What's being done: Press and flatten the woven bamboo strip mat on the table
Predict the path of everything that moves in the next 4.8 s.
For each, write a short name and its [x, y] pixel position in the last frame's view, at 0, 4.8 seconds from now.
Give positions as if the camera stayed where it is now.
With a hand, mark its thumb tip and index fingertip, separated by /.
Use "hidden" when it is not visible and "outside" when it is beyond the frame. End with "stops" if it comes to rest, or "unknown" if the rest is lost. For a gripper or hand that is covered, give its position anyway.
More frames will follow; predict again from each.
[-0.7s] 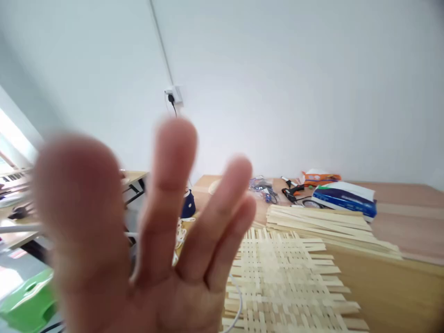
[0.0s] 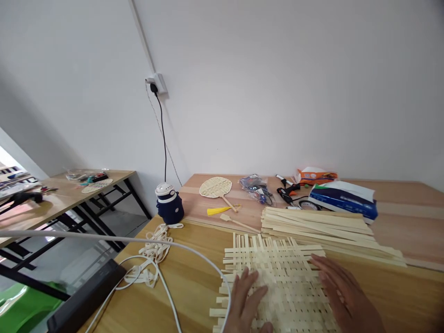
right hand: [324, 279]/[312, 263] [306, 304]/[298, 283]

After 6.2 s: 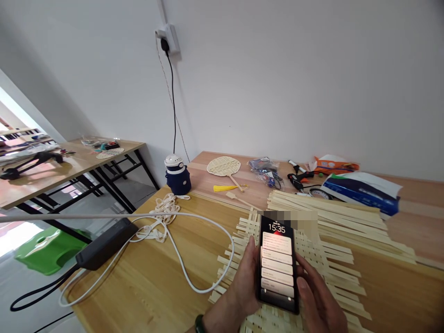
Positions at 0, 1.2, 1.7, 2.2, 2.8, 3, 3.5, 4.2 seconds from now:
black smartphone: [278, 262] [280, 265] [276, 261] [272, 254] [280, 267] [273, 258] [285, 273] [277, 263]
left hand: [253, 235]/[289, 252] [255, 238]/[291, 250] [251, 234]/[285, 246] [245, 231]/[285, 241] [253, 237]/[291, 249] [247, 233]/[284, 243] [258, 242]/[297, 258] [250, 237]/[289, 253]
right hand: [299, 277]/[294, 257] [298, 274]/[296, 254] [296, 276]/[296, 252] [283, 288]/[292, 247] [317, 274]/[311, 248] [300, 277]/[304, 247] [303, 272]/[306, 246] [311, 298]/[293, 269]

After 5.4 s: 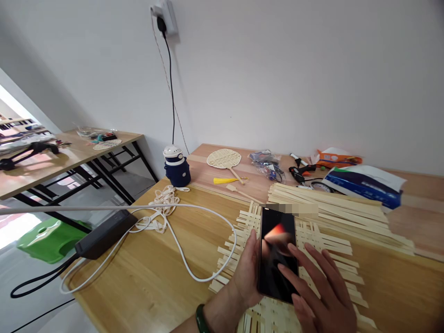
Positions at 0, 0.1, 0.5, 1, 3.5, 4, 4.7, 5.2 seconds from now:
left hand: [256, 229]/[295, 242] [255, 229]/[295, 242] [253, 229]/[295, 241] [254, 230]/[292, 242] [318, 310]/[325, 274] [314, 306]/[323, 271] [309, 295]/[317, 266] [312, 296]/[314, 268]
right hand: [297, 290]/[282, 267] [304, 291]/[286, 266] [315, 290]/[295, 266] [305, 268]/[310, 243] unknown

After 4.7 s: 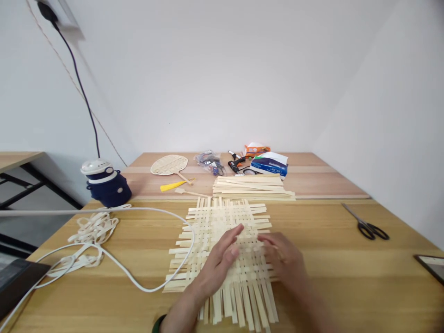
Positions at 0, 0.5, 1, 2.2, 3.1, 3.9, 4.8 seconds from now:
right hand: [268, 242]/[260, 238] [240, 246]/[232, 243] stops

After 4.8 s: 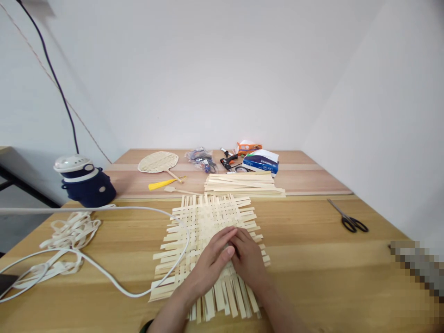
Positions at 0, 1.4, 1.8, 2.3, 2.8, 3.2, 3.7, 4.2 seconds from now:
left hand: [232, 247]/[237, 230] [217, 229]/[223, 217] [215, 243]/[208, 220] stops
right hand: [232, 245]/[222, 238] [233, 230]/[227, 224] [217, 230]/[219, 213] stops

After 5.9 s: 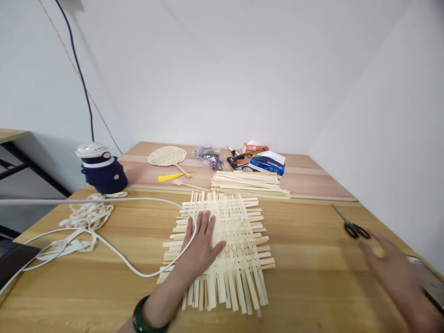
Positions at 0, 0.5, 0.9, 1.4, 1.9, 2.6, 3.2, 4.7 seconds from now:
black smartphone: [430, 283] [325, 256] [268, 242] [216, 229] [219, 235] stops
left hand: [223, 240]/[214, 217] [223, 241]/[214, 218] [251, 239]/[250, 222] [200, 210]/[227, 211] [204, 210]/[230, 215] [206, 212]/[232, 217] [205, 213]/[233, 218] [207, 214]/[234, 221]

